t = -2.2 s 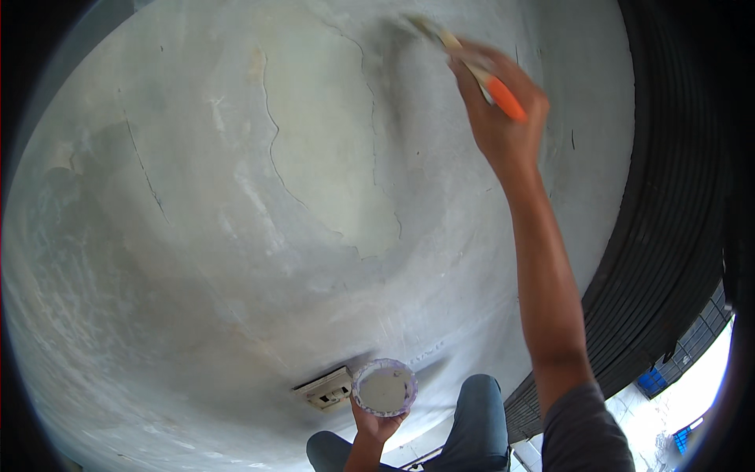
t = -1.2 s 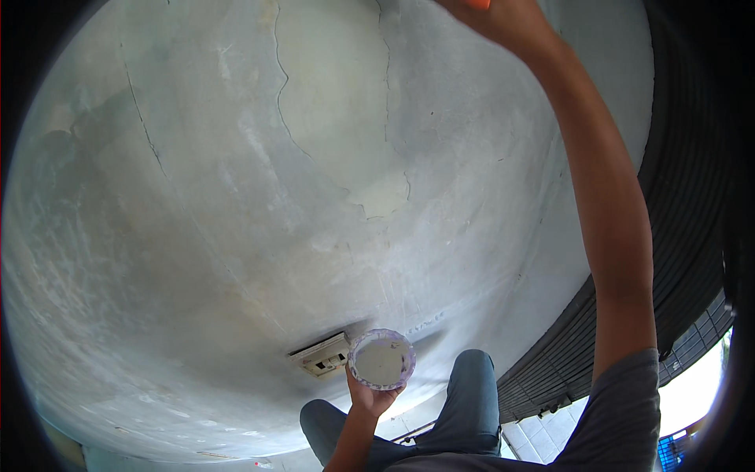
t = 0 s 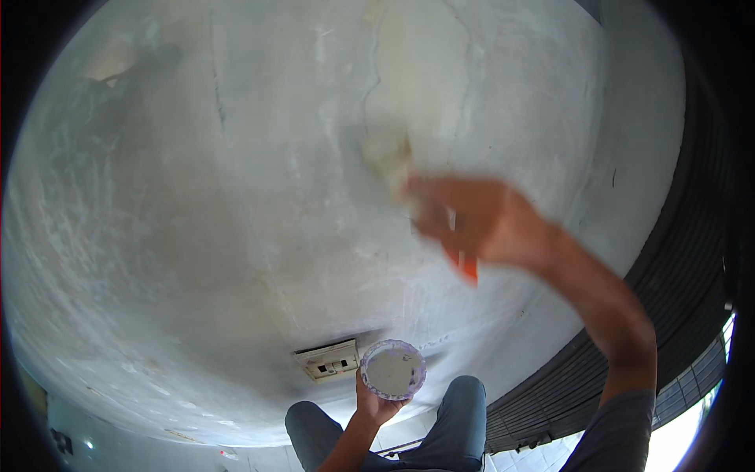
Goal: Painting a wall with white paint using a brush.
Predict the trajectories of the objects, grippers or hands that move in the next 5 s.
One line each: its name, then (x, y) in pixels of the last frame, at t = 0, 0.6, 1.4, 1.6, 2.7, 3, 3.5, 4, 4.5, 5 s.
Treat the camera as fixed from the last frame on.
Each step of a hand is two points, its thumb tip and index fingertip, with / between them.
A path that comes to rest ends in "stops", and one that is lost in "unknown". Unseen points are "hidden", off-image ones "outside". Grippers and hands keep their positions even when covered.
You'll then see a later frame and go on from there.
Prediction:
paintbrush with orange-tipped handle: (425, 203) (460, 199) (495, 196) (481, 228) (536, 277) (511, 326) (541, 269) (512, 357) (474, 371) (458, 377)
purple plastic paint bowl: (393, 371) (398, 370) (391, 377) (391, 377) (374, 388) (374, 384) (376, 386) (389, 386) (437, 369) (437, 370)
left hand: (360, 364)/(397, 357) (366, 364)/(403, 358) (359, 370)/(394, 364) (359, 368)/(395, 364) (375, 398)/(372, 379) (360, 378)/(375, 373) (365, 383)/(377, 375) (370, 372)/(391, 368) (411, 359)/(437, 355) (415, 356)/(441, 355)
right hand: (440, 217)/(425, 208) outside (494, 210)/(487, 202) (478, 247)/(476, 234) (534, 279)/(536, 273) (509, 325)/(509, 321) (538, 274)/(541, 267) (515, 357)/(515, 354) (478, 377)/(478, 365) (456, 379)/(454, 372)

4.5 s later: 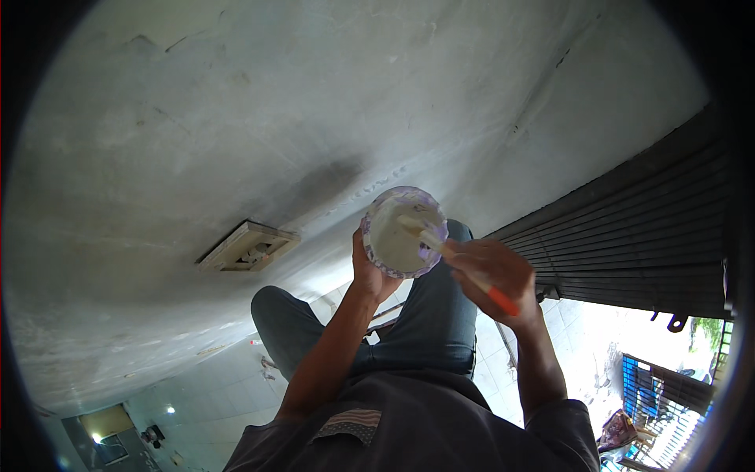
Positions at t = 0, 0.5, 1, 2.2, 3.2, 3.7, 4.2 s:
paintbrush with orange-tipped handle: (455, 260) (431, 259) (459, 232) (535, 211) (532, 147) (544, 142) (559, 118)
purple plastic paint bowl: (403, 231) (403, 235) (406, 226) (499, 194) (484, 191) stops
left hand: (359, 221)/(403, 207) (363, 218)/(409, 207) (366, 210)/(414, 197) (471, 178)/(506, 177) (459, 179)/(485, 177) stops
right hand: (464, 268)/(462, 251) (428, 261)/(424, 249) (474, 230)/(465, 225) (550, 221)/(543, 216) (528, 151)/(532, 144) (539, 140)/(545, 137) (550, 120)/(555, 115)

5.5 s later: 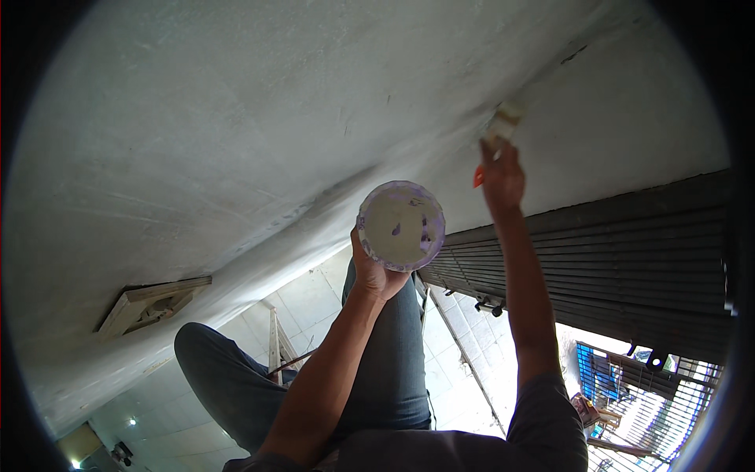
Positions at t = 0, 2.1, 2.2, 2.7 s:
paintbrush with orange-tipped handle: (495, 139) (495, 155) (492, 156) (622, 81)
right hand: (488, 156)/(483, 140) (491, 153)/(496, 143) (492, 148)/(496, 143) (615, 77)/(622, 68)

